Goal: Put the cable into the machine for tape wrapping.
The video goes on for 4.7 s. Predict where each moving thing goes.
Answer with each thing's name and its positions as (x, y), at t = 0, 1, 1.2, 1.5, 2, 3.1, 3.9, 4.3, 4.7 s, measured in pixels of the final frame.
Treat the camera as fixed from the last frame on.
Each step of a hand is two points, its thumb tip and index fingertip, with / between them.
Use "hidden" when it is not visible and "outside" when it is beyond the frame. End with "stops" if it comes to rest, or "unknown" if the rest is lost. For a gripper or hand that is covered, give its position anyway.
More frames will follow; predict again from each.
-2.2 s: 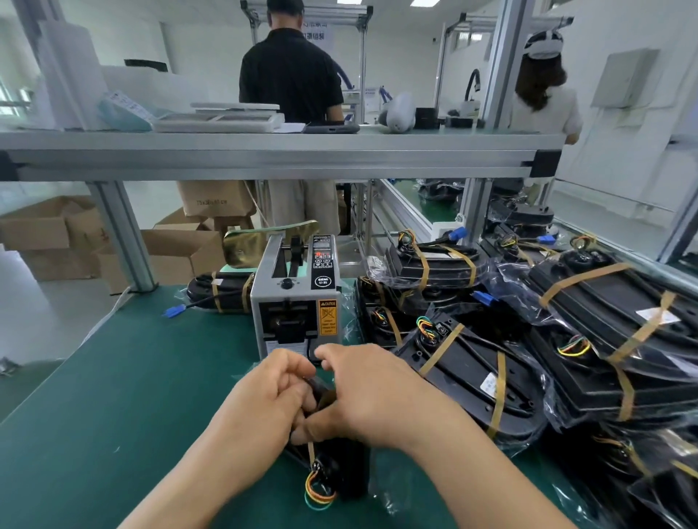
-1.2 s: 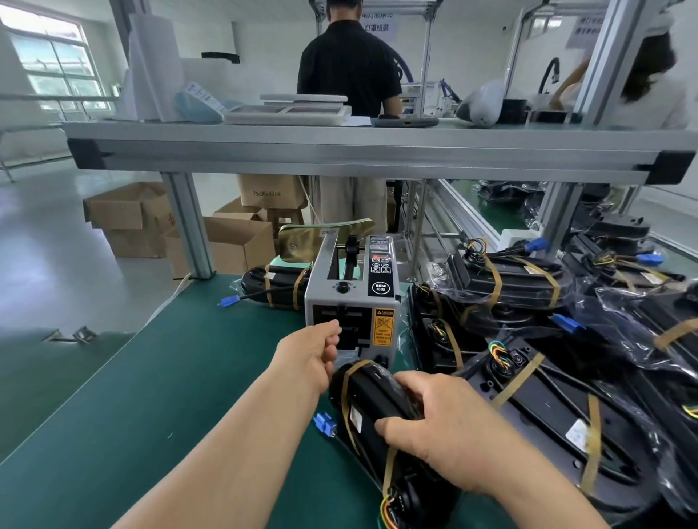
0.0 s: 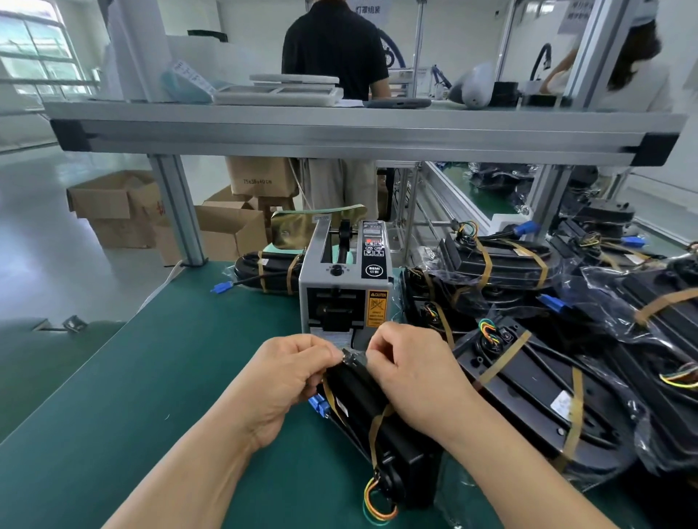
black oval unit with taped cable and blue plug: (376, 429) (375, 432) (375, 432) (376, 432) (376, 433) (377, 434) (343, 436) (197, 326) (236, 300)
left hand: (340, 355)/(344, 364) (338, 358)/(337, 372) (340, 359)/(337, 373) (343, 361)/(336, 371) (347, 361)/(337, 369) (341, 361)/(326, 360) (279, 426)/(300, 376) (152, 328)/(169, 342) (209, 298)/(207, 308)
right hand: (371, 347)/(368, 362) (370, 349)/(368, 366) (365, 350)/(366, 367) (364, 347)/(365, 362) (364, 349)/(364, 364) (330, 363)/(368, 363) (346, 379)/(311, 351) (287, 316)/(292, 298) (241, 328)/(286, 305)

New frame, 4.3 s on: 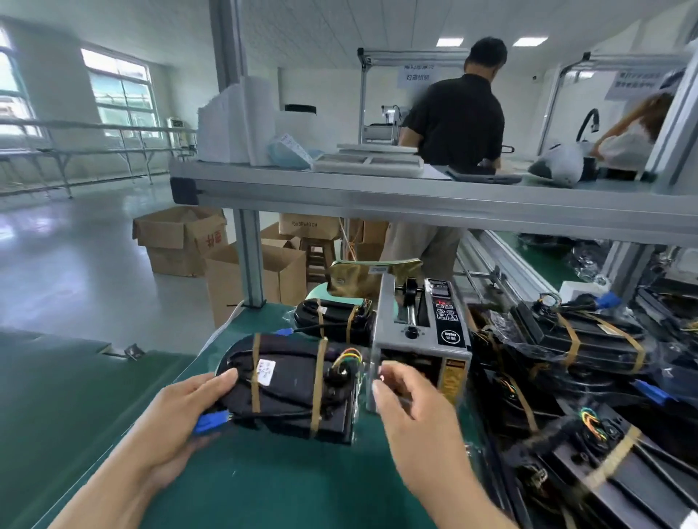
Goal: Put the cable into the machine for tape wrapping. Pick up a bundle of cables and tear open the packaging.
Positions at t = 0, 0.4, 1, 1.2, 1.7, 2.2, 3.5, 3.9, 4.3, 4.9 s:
black oval unit with taped cable and blue plug: (290, 385) (304, 348) (322, 352) (329, 359) stops
black oval unit with taped cable and blue plug: (581, 340) (581, 340) (581, 340) (581, 340) (581, 340) (565, 330) outside outside outside outside
left hand: (239, 379)/(250, 393) (275, 344)/(272, 355) (291, 339)/(275, 359) (282, 337)/(272, 352) (401, 283)/(399, 273) (571, 292)/(510, 316) outside/(394, 489) (536, 526)/(548, 498) (553, 445)/(562, 468) outside/(535, 507)
right hand: (371, 381)/(373, 360) (310, 382)/(350, 360) (323, 394)/(359, 367) (333, 405)/(355, 375) (557, 358)/(563, 335) (577, 342)/(593, 307) outside/(519, 464) outside/(499, 481) outside/(499, 492) outside/(516, 482)

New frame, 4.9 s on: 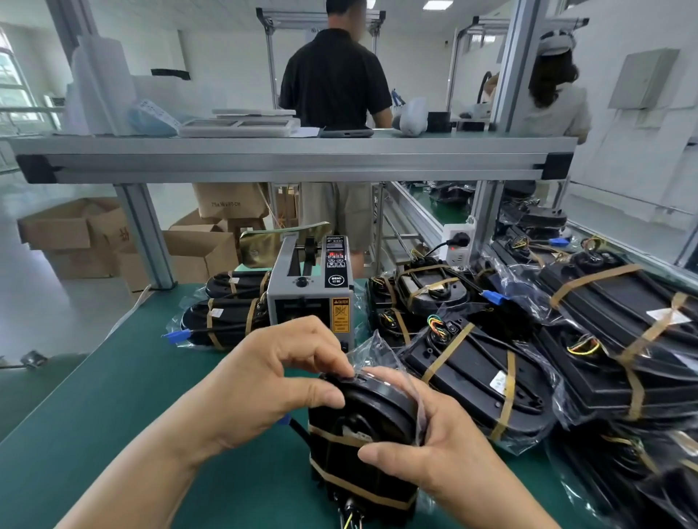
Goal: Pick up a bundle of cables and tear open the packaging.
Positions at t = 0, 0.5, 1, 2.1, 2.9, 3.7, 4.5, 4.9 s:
black oval unit with taped cable and blue plug: (364, 447) (361, 448) (380, 426) (364, 398) (351, 405) (351, 407) (353, 403) (373, 391)
left hand: (346, 399)/(351, 378) (318, 327)/(328, 343) (282, 321)/(289, 326) (307, 303)/(306, 319) (342, 332)/(339, 346) (342, 341)/(336, 349) (333, 332)/(329, 341) (305, 375)/(284, 322)
right hand: (356, 457)/(355, 371) (351, 473)/(350, 379) (358, 449)/(373, 363) (342, 411)/(364, 343) (329, 407)/(347, 346) (330, 412)/(339, 355) (328, 419)/(341, 348) (373, 406)/(389, 340)

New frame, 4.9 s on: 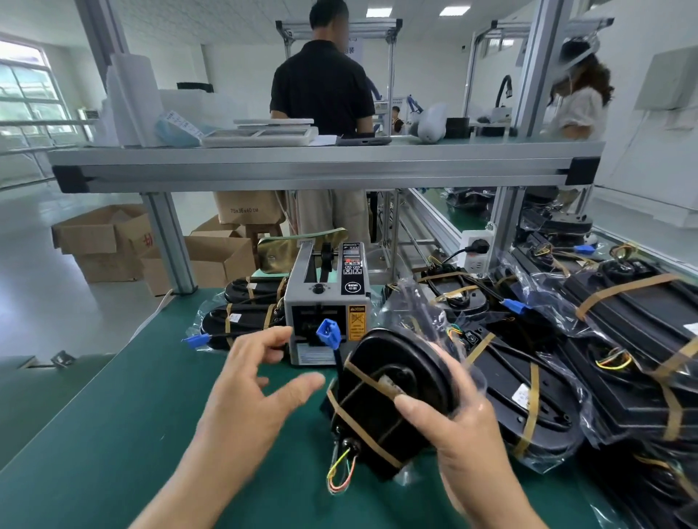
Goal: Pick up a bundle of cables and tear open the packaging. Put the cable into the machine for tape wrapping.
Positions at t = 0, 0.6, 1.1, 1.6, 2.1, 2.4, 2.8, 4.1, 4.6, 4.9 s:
black oval unit with taped cable and blue plug: (390, 401) (361, 419) (359, 411) (360, 409) (358, 407) (363, 411) (364, 414) (363, 411) (359, 411) (364, 408)
left hand: (322, 384)/(301, 329) (333, 421)/(354, 377) (282, 342)/(294, 324) (319, 322)/(321, 328) (310, 313)/(311, 320) (380, 394)/(383, 405) (378, 390)/(377, 399) (386, 395)/(360, 387) (299, 351)/(310, 346) (317, 329)/(318, 334)
right hand: (391, 418)/(408, 350) (397, 426)/(386, 371) (393, 419)/(391, 394) (402, 428)/(394, 404) (391, 432)/(390, 401) (387, 439)/(383, 404) (386, 440)/(387, 405) (383, 419)/(377, 383) (329, 399)/(338, 370) (342, 388)/(350, 373)

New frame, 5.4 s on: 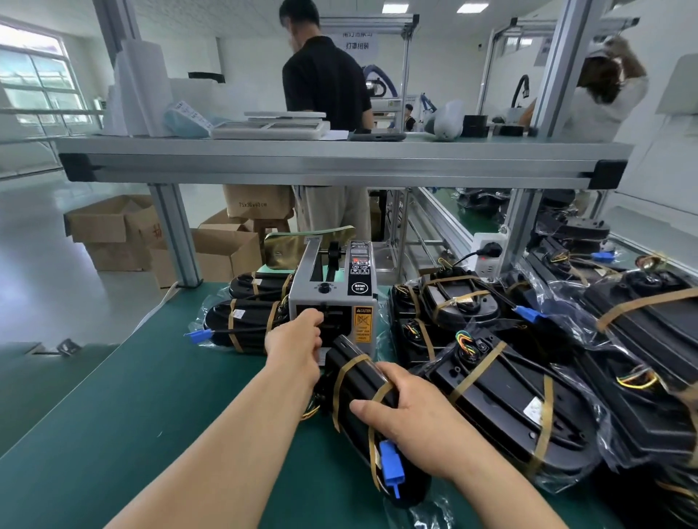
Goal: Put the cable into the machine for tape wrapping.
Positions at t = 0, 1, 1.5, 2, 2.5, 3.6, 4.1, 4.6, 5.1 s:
black oval unit with taped cable and blue plug: (373, 418) (369, 417) (368, 417) (367, 417) (367, 426) (399, 389) (393, 391) (387, 393) (387, 395)
left hand: (322, 317)/(314, 322) (334, 340)/(332, 354) (334, 341)/(327, 350) (331, 337)/(328, 352) (329, 339)/(328, 353) (322, 322)/(320, 327) (333, 296)/(334, 305) (379, 338)/(377, 351) (381, 344)/(375, 356)
right hand: (349, 397)/(362, 384) (341, 402)/(353, 387) (340, 401)/(352, 387) (338, 405)/(349, 385) (304, 370)/(333, 372) (389, 389)/(405, 336) (384, 400)/(398, 334) (373, 399)/(379, 342) (370, 402)/(375, 348)

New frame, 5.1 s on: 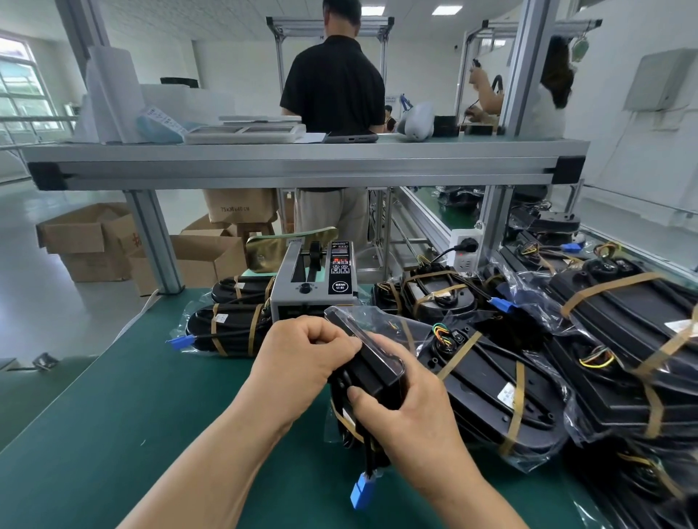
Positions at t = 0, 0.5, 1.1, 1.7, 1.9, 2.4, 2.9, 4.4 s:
black oval unit with taped cable and blue plug: (364, 387) (364, 388) (371, 392) (364, 392) (350, 406) (353, 412) (350, 408) (351, 418)
left hand: (359, 338)/(353, 350) (356, 330)/(326, 331) (352, 341)/(324, 323) (356, 376)/(351, 343) (362, 424)/(358, 388) (356, 436)/(360, 401) (336, 377)/(334, 373) (377, 398)/(366, 412)
right hand: (348, 395)/(350, 341) (349, 405)/(349, 345) (366, 368)/(358, 341) (363, 383)/(368, 346) (370, 393)/(375, 384) (394, 368)/(388, 380) (373, 437)/(375, 392) (365, 434)/(370, 400)

